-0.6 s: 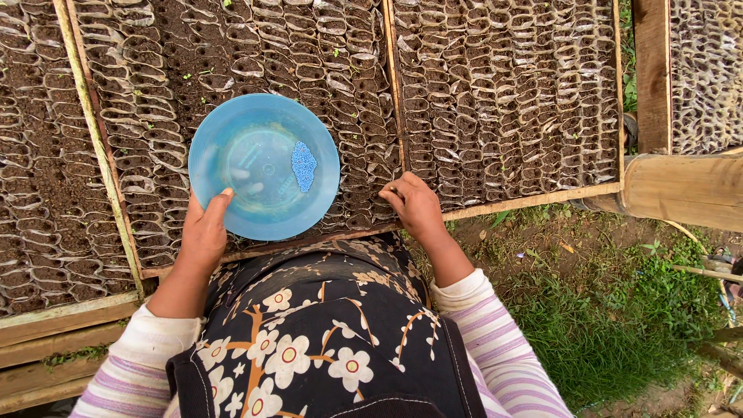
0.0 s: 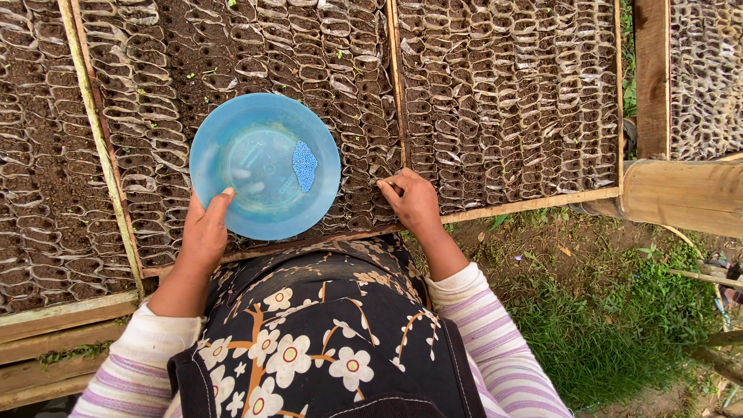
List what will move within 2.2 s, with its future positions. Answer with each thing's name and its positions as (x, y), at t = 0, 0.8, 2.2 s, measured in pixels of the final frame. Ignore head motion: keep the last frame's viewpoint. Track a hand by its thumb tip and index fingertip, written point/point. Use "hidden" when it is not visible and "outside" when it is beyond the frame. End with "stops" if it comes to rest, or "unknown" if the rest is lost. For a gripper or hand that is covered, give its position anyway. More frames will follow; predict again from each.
right hand: (382, 186)/(385, 186) (386, 181)/(387, 179) (386, 173)/(386, 168)

